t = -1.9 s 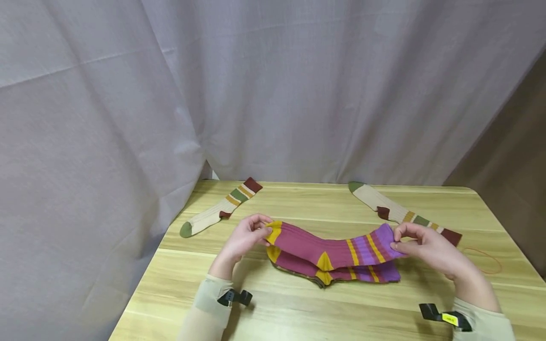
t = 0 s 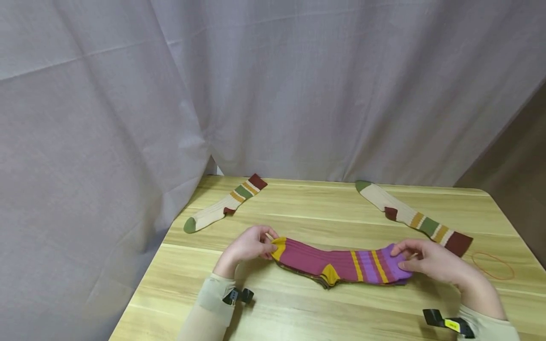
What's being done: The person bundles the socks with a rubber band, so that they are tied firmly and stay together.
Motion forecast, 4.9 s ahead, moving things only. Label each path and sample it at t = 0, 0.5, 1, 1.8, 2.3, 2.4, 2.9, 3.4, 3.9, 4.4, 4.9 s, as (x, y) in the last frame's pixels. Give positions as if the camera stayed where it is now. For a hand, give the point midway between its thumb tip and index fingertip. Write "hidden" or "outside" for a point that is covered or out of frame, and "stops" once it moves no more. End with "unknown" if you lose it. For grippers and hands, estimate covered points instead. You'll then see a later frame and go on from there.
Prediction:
cream sock with green and mustard stripes: (403, 211) (403, 211) (403, 211) (403, 211) (403, 211) (403, 211) (403, 211) (399, 211) (370, 217) (336, 227) (330, 228)
left hand: (287, 244) (285, 244) (279, 238) (321, 239) (336, 250) (336, 249) (333, 247) (331, 244) (322, 235) (299, 217) (292, 210)
right hand: (403, 257) (406, 257) (404, 254) (401, 252) (403, 241) (402, 232) (405, 210) (395, 214) (370, 222) (344, 229) (342, 230)

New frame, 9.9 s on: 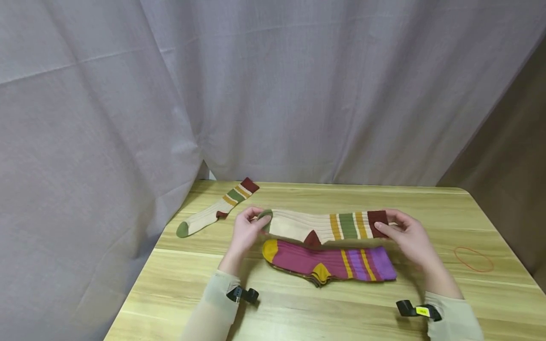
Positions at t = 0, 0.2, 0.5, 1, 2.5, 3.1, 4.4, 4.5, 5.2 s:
cream sock with green and mustard stripes: (319, 227) (321, 236) (324, 242) (326, 251) (327, 259) stops
left hand: (279, 215) (281, 219) (282, 225) (282, 232) (284, 240) (283, 241) (280, 245) stops
right hand: (385, 219) (388, 222) (394, 227) (390, 242) (389, 249) (387, 251) (393, 257) (394, 257) (390, 249)

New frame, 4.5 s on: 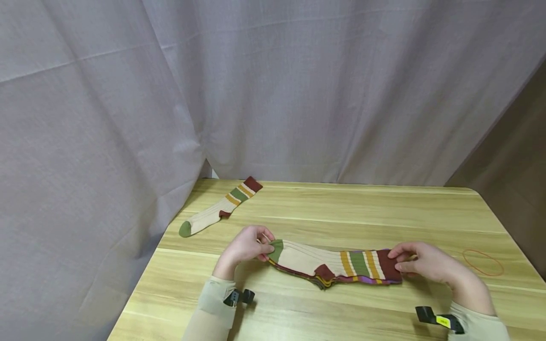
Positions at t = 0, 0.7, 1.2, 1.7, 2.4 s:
left hand: (283, 246) (282, 244) (277, 241) (273, 237) (251, 204)
right hand: (400, 260) (396, 252) (392, 252) (388, 257) (385, 259)

